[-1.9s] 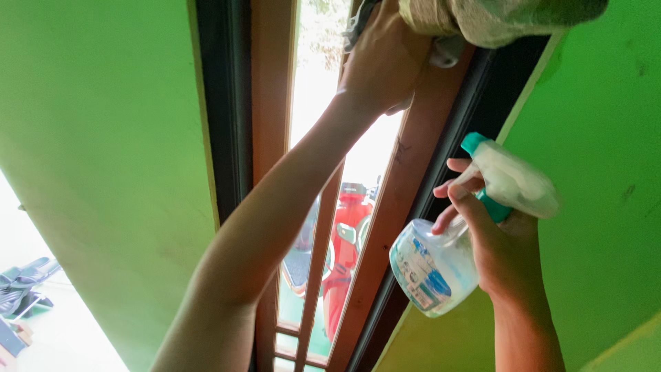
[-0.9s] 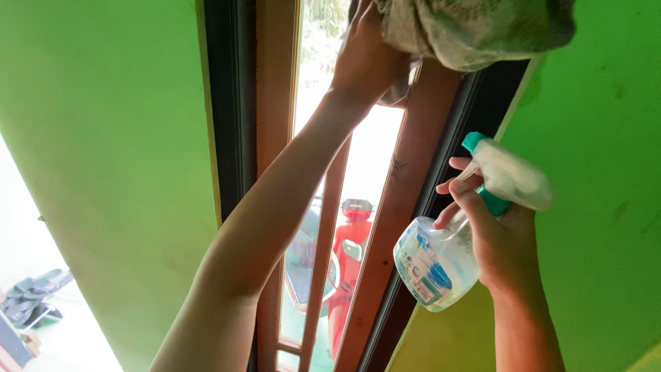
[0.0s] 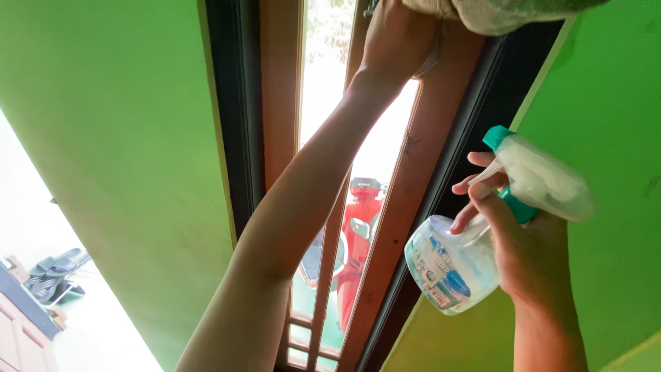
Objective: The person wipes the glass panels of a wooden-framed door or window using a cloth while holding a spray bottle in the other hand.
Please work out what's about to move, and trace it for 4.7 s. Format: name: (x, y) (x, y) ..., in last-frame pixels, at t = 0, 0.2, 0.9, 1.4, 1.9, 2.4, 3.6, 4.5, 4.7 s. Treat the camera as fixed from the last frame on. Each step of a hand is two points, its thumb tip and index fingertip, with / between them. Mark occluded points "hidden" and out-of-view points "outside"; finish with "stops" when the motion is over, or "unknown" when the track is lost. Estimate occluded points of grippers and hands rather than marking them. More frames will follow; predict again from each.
gray cleaning cloth: (426, 46) (432, 50) (284, 136) (341, 101) (342, 142) (322, 218) (322, 243) (317, 259) (311, 265)
clear spray bottle with teal nozzle: (489, 223) (492, 220) (451, 231) (434, 236) (418, 235) (403, 243) (399, 254) (393, 261) (388, 263)
left hand: (429, 24)/(430, 16) (423, 51)/(427, 40) (277, 133)/(281, 115) (324, 106)/(332, 84) (345, 155)/(343, 131) (327, 228)/(327, 211) (324, 252)/(323, 233) (319, 272)/(322, 254) (304, 271)/(306, 252)
right hand: (479, 187)/(484, 152) (477, 185)/(486, 150) (440, 205)/(441, 185) (423, 215)/(426, 190) (404, 216)/(405, 198) (393, 224)/(394, 203) (384, 235)/(384, 214) (377, 242)/(375, 225) (372, 244)/(370, 230)

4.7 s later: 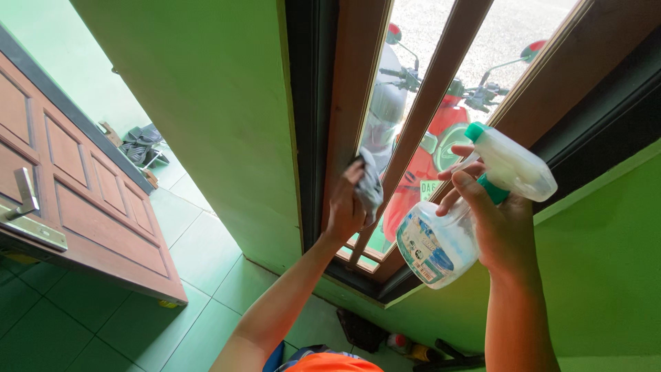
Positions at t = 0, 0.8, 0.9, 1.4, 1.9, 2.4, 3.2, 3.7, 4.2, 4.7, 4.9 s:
gray cleaning cloth: (367, 183) (377, 179) (375, 185) (413, 77) (370, 170) (387, 127) (327, 182) (328, 185) (315, 195) (321, 193) (324, 193)
clear spray bottle with teal nozzle: (473, 206) (470, 213) (466, 212) (474, 212) (444, 208) (464, 213) (434, 224) (433, 226) (429, 225) (435, 220) (438, 219)
left hand: (357, 188)/(362, 168) (376, 190)/(382, 169) (373, 199)/(378, 177) (411, 95)/(420, 60) (371, 175)/(376, 155) (392, 140)/(396, 119) (329, 184)/(332, 181) (334, 188)/(337, 186) (318, 196)/(323, 193) (325, 194)/(331, 193) (327, 194)/(332, 192)
right hand: (457, 177)/(456, 156) (456, 185)/(453, 172) (451, 183)/(449, 181) (459, 185)/(458, 183) (429, 182)/(427, 175) (450, 187)/(453, 185) (420, 196)/(422, 188) (418, 200)/(417, 191) (411, 200)/(413, 187) (418, 196)/(420, 180) (420, 195)/(421, 184)

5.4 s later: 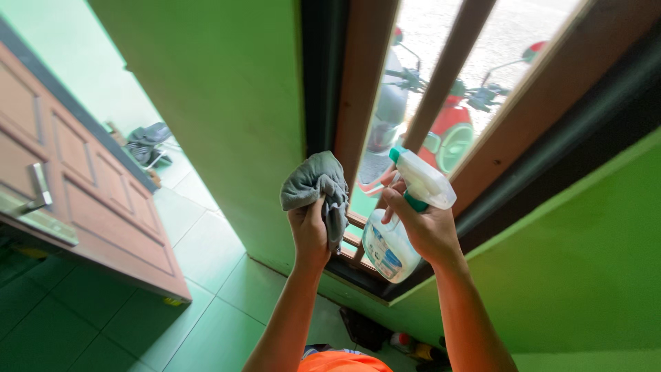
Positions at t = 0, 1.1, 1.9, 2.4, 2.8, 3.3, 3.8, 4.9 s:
gray cleaning cloth: (318, 190) (229, 234) (271, 225) (312, 213) (322, 211) (319, 212) (321, 184) (398, 103)
clear spray bottle with teal nozzle: (407, 213) (315, 243) (356, 229) (413, 189) (416, 176) (414, 173) (425, 191) (438, 204)
left hand: (323, 193)/(327, 189) (232, 235)/(232, 228) (273, 226)/(279, 224) (312, 213)/(317, 208) (323, 211)/(330, 208) (321, 211)/(327, 210) (327, 186)/(332, 175) (403, 124)/(413, 94)
right hand: (387, 193)/(387, 174) (308, 223)/(304, 212) (349, 229)/(359, 197) (395, 173)/(417, 145) (401, 160)/(414, 136) (397, 157)/(407, 137) (409, 172)/(418, 171) (420, 186)/(427, 185)

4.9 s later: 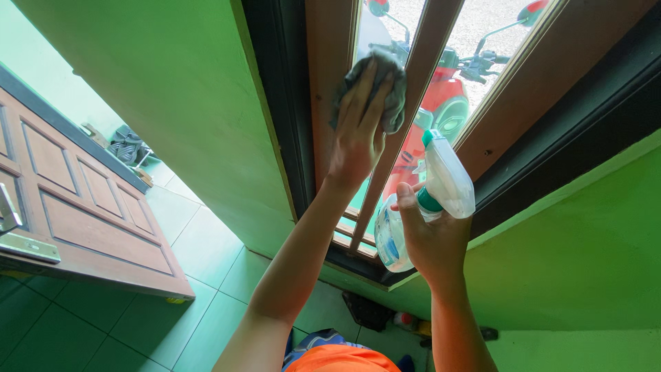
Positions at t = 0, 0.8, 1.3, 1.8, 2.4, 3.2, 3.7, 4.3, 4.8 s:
gray cleaning cloth: (374, 89) (412, 28) (366, 151) (375, 100) (359, 168) (391, 108) (360, 178) (374, 123) (356, 182)
clear spray bottle with teal nozzle: (421, 207) (425, 217) (423, 212) (424, 222) (421, 212) (430, 217) (418, 221) (423, 209) (416, 214)
left hand: (383, 113)/(390, 79) (403, 44)/outside (369, 167)/(373, 143) (369, 128)/(375, 96) (364, 181)/(368, 166) (388, 122)/(383, 94) (361, 184)/(354, 169) (377, 138)/(379, 118) (358, 188)/(357, 177)
right hand: (400, 187)/(409, 185) (404, 198)/(415, 191) (405, 194)/(418, 172) (402, 205)/(418, 188) (402, 196)/(418, 171) (411, 201)/(424, 186) (398, 205)/(417, 179) (404, 194)/(424, 167) (395, 195)/(414, 168)

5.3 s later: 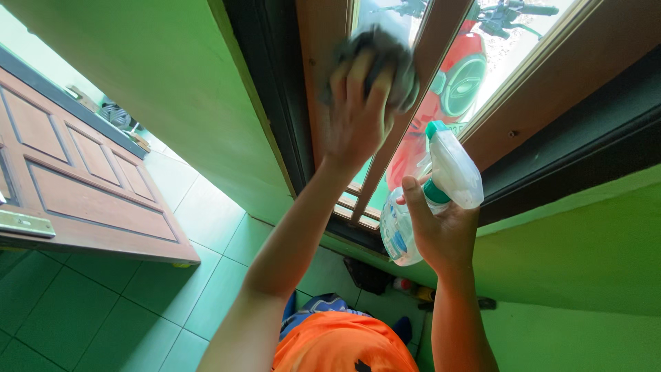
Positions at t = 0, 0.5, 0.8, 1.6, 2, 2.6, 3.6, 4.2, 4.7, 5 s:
gray cleaning cloth: (377, 70) (356, 176) (375, 72) (353, 172) (396, 20) (352, 175) (359, 154) (396, 49) (363, 162) (360, 170)
clear spray bottle with teal nozzle: (428, 199) (415, 206) (423, 207) (417, 203) (423, 204) (418, 213) (435, 220) (431, 224) (425, 215) (422, 221)
left hand: (387, 107)/(390, 66) (359, 185)/(358, 177) (373, 103)/(367, 81) (357, 183)/(360, 171) (390, 57)/(394, 26) (353, 185)/(359, 174) (361, 164)/(367, 154) (390, 82)/(389, 54) (364, 173)/(363, 161) (359, 171)/(352, 162)
right hand: (407, 183)/(432, 151) (396, 190)/(412, 164) (405, 190)/(423, 162) (399, 187)/(407, 169) (406, 185)/(417, 164) (400, 195)/(409, 174) (416, 202)/(422, 202) (410, 209)/(418, 194) (406, 198)/(413, 177) (405, 206)/(411, 183)

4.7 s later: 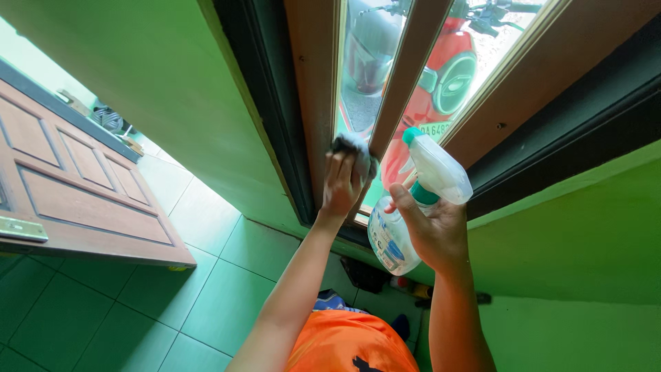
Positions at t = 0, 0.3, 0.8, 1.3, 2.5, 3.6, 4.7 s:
gray cleaning cloth: (354, 155) (351, 163) (381, 35) (351, 178) (349, 169) (348, 173) (349, 176)
clear spray bottle with teal nozzle: (415, 205) (413, 210) (414, 204) (402, 210) (396, 220) (401, 223) (407, 227)
left hand: (356, 167)/(354, 155) (351, 164)/(344, 156) (381, 63)/(371, 36) (348, 181)/(348, 172) (350, 175)/(346, 160) (348, 179)/(348, 165) (346, 181)/(346, 168)
right hand: (397, 188)/(403, 167) (395, 196)/(402, 173) (395, 192)/(403, 170) (382, 195)/(386, 184) (376, 207)/(383, 178) (382, 208)/(385, 192) (388, 212)/(392, 190)

